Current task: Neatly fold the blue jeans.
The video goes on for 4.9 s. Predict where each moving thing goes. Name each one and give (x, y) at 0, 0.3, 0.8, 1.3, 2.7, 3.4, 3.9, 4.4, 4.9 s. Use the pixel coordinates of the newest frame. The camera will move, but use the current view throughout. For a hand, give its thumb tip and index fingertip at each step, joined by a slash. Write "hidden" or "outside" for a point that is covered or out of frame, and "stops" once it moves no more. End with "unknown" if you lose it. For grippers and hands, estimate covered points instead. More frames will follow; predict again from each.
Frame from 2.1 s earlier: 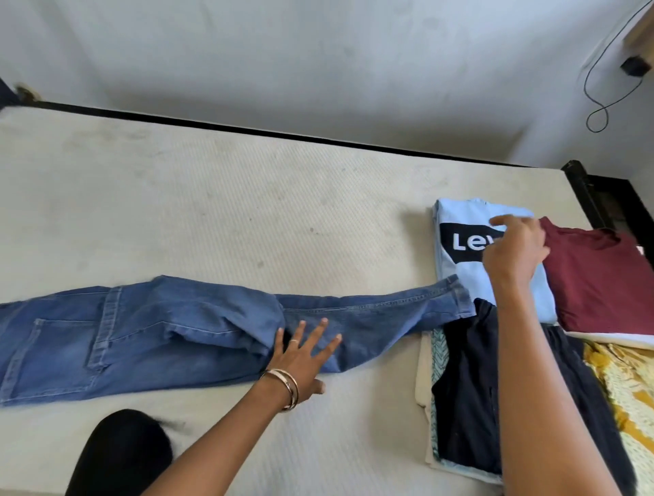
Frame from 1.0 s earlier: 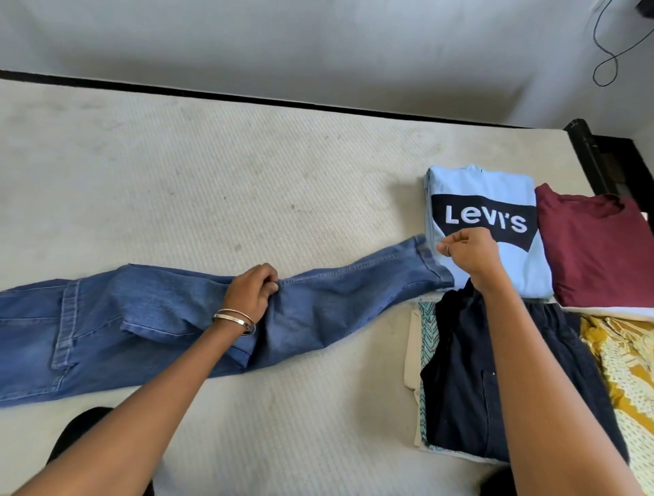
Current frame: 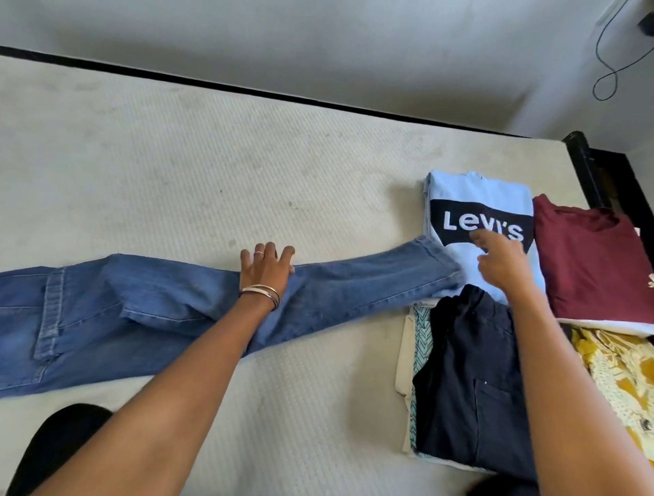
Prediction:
blue jeans: (204, 312) (204, 314) (177, 313) (182, 316) (190, 312) (196, 311) (206, 300) (213, 305) (229, 319)
left hand: (287, 268)/(283, 262) (304, 331)/(294, 310) (234, 283)/(231, 273) (124, 272)/(134, 271) (176, 264)/(168, 246) (238, 367)/(242, 337) (238, 339)/(254, 300) (243, 345)/(236, 311) (244, 347)/(231, 300)
right hand: (479, 258)/(466, 238) (348, 298)/(343, 274) (362, 299)/(375, 282) (280, 300)/(284, 287) (393, 274)/(401, 266) (372, 293)/(386, 316) unknown

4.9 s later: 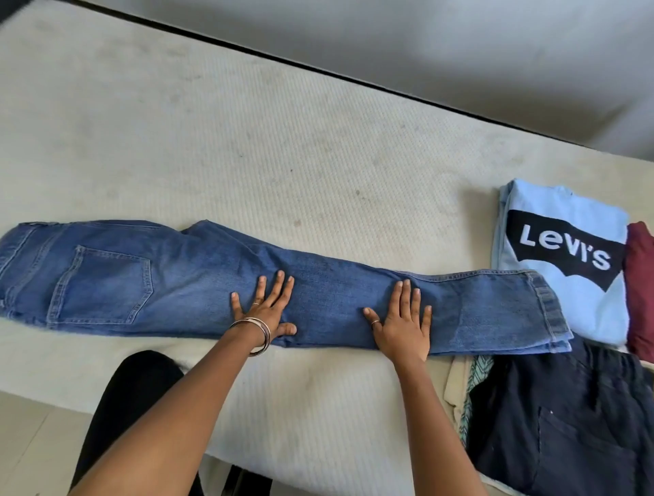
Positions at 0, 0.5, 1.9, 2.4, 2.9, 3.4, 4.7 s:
blue jeans: (286, 297) (265, 295) (149, 283) (209, 293) (279, 311) (289, 302) (295, 308)
left hand: (297, 327)/(289, 279) (287, 356)/(325, 323) (51, 291)/(29, 283) (209, 289)/(201, 262) (400, 275)/(405, 269) (405, 261)/(399, 258) (380, 286)/(374, 275)
right hand: (371, 306)/(404, 282) (438, 320)/(448, 328) (274, 342)/(269, 291) (342, 350)/(327, 305) (433, 349)/(432, 327) (429, 341)/(428, 339) (429, 280)/(435, 288)

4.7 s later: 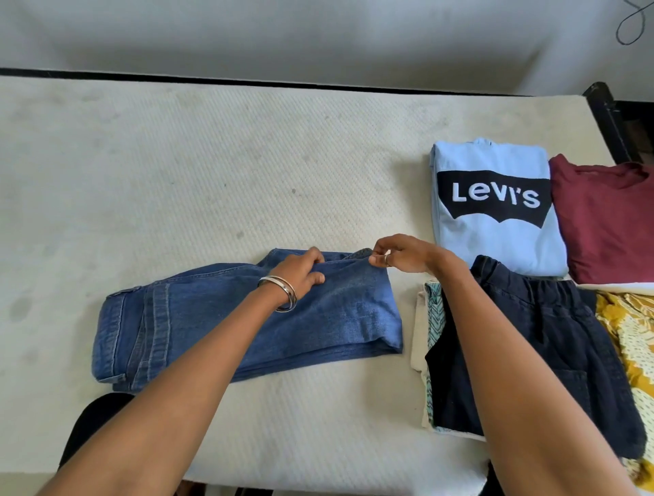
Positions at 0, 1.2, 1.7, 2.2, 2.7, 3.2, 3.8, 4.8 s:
blue jeans: (245, 317) (246, 320) (261, 317) (243, 321) (247, 320) (260, 316) (282, 315) (313, 306)
left hand: (325, 276)/(319, 267) (137, 307)/(106, 299) (264, 349)/(263, 277) (200, 316)/(188, 290) (179, 317)/(152, 298) (156, 323)/(115, 328) (235, 263)/(189, 250) (271, 308)/(252, 289)
right hand: (367, 258)/(377, 265) (305, 319)/(323, 279) (326, 329)/(349, 272) (313, 346)/(333, 276) (247, 314)/(251, 282) (213, 302)/(233, 274) (260, 255)/(239, 272) (354, 309)/(401, 329)

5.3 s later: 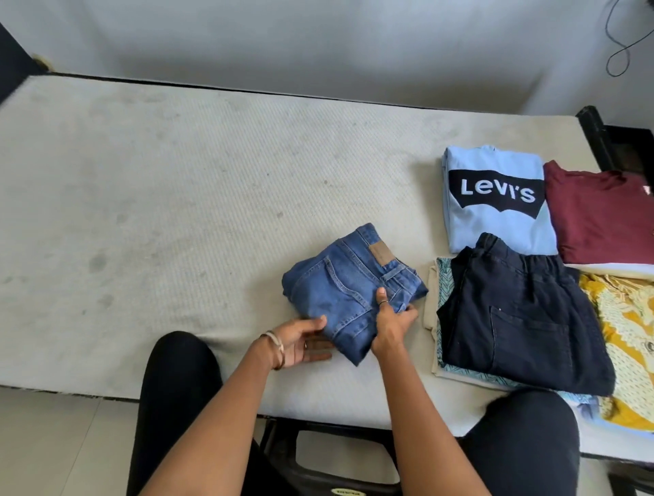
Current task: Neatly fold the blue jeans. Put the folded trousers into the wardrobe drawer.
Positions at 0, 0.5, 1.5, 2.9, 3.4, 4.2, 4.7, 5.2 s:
blue jeans: (350, 289) (356, 280) (347, 293) (554, 325) (523, 316) (535, 298) stops
left hand: (332, 319)/(333, 326) (322, 299)/(313, 292) (322, 263)/(314, 292) (544, 289)/(547, 256) (508, 279)/(508, 255) (454, 272)/(465, 272) outside unknown
right hand: (378, 286)/(394, 302) (387, 260)/(393, 254) (390, 264)/(394, 287) (594, 273)/(595, 259) (524, 285)/(532, 260) (591, 376)/(599, 344) outside unknown

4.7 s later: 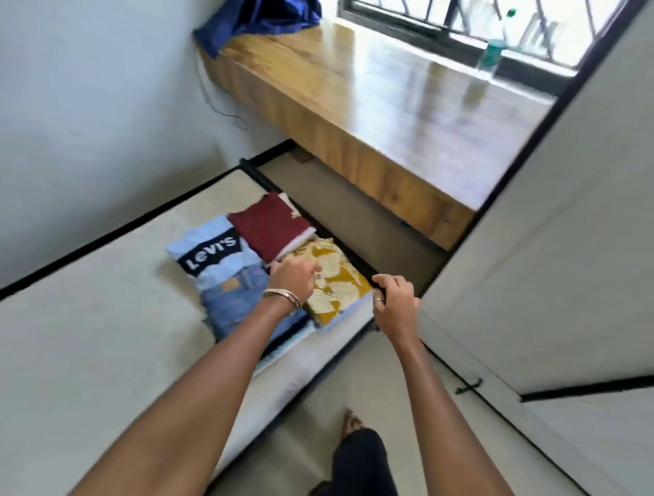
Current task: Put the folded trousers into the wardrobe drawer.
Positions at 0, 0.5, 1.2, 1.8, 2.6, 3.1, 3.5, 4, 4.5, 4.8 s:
left hand: (318, 271)/(326, 269) (568, 327)/(577, 337) outside outside outside outside outside outside (543, 445)/(562, 440) (356, 390)/(364, 381)
right hand: (384, 293)/(379, 281) outside/(640, 352) outside outside outside unknown

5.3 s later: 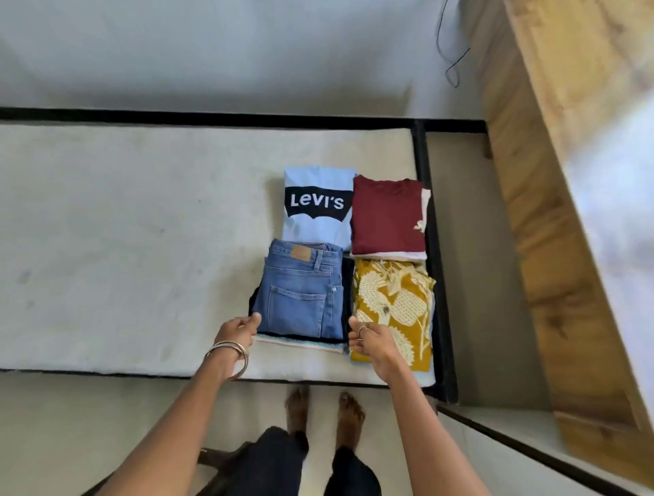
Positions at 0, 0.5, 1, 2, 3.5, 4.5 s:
blue jeans: (300, 289) (302, 289) (302, 287) (313, 303) hidden hidden
stack of folded black, teal and beige trousers: (299, 341) (348, 278) (348, 276) (287, 366) hidden outside
left hand: (260, 315)/(259, 324) (284, 274)/(271, 275) (281, 271)/(275, 279) (286, 278)/(290, 287) unknown
right hand: (352, 328)/(348, 339) (324, 286)/(347, 296) (330, 275)/(332, 295) (352, 310)/(346, 311) unknown

